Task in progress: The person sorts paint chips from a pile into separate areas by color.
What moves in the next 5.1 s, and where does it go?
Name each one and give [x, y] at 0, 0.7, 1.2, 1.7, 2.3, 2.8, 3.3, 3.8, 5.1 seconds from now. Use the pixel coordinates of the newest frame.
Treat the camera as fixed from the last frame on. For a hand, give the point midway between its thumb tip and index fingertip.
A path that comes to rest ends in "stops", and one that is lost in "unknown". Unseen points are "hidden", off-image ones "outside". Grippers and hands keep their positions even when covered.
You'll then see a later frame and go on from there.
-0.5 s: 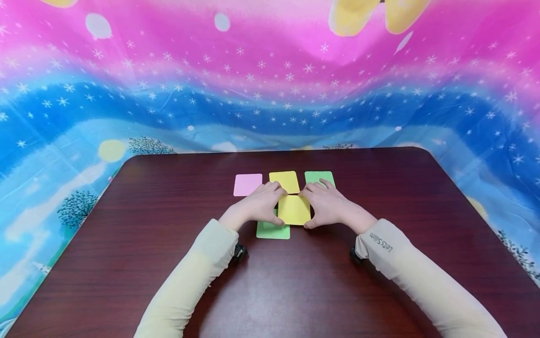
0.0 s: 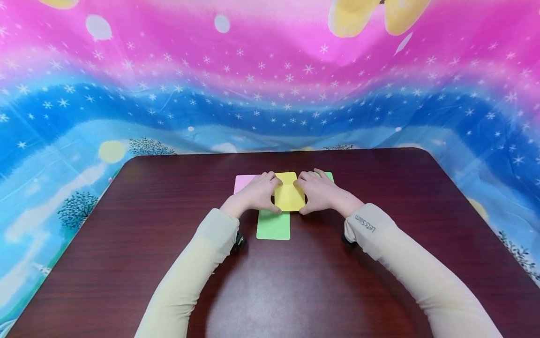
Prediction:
yellow paint chip: [289, 197] [285, 186] [285, 182] [285, 182] [286, 183] [282, 181] stops
green paint chip: [273, 224] [273, 224] [273, 224] [273, 224] [273, 224] [273, 224] [273, 224] [273, 223] [288, 215]
left hand: [283, 198] [280, 187] [281, 185] [280, 186] [280, 188] [277, 191] [273, 208] [269, 225] [283, 216]
right hand: [300, 198] [296, 187] [295, 183] [295, 184] [296, 184] [297, 190] [292, 206] [287, 223] [297, 218]

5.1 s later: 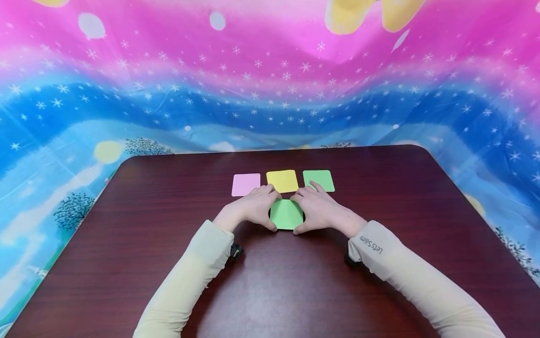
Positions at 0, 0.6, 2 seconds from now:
green paint chip: [286, 214] [305, 198] [317, 182]
left hand: [281, 215] [301, 199] [312, 184]
right hand: [295, 217] [314, 201] [326, 183]

